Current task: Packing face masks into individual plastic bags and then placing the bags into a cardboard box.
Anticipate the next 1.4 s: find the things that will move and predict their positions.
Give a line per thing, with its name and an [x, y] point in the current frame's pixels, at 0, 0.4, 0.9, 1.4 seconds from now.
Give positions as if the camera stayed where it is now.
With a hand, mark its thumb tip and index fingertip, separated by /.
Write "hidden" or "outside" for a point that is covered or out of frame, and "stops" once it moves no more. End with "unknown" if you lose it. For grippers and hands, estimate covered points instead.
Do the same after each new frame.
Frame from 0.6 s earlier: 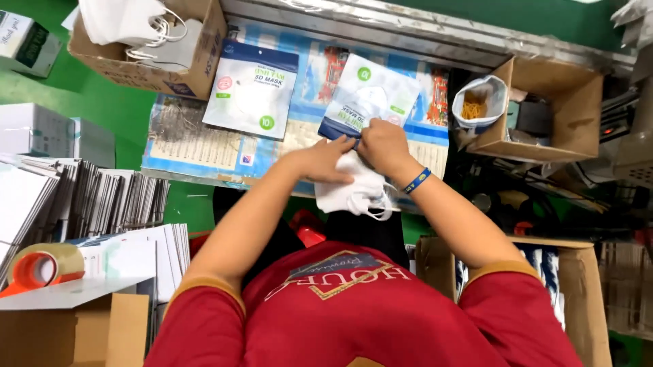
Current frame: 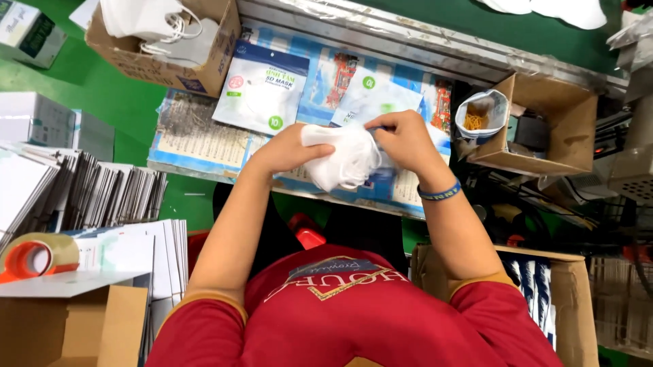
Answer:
stack of white face masks: [342, 156] [327, 148] hidden hidden
white plastic mask bag with blue top: [393, 133] [391, 128] [363, 192] [372, 223]
left hand: [330, 153]/[334, 142] [336, 142]/[337, 134] [363, 213]/[374, 194] [351, 202]/[347, 180]
right hand: [375, 133]/[369, 127] [345, 158]/[350, 126] [349, 227]/[339, 212] [372, 211]/[368, 207]

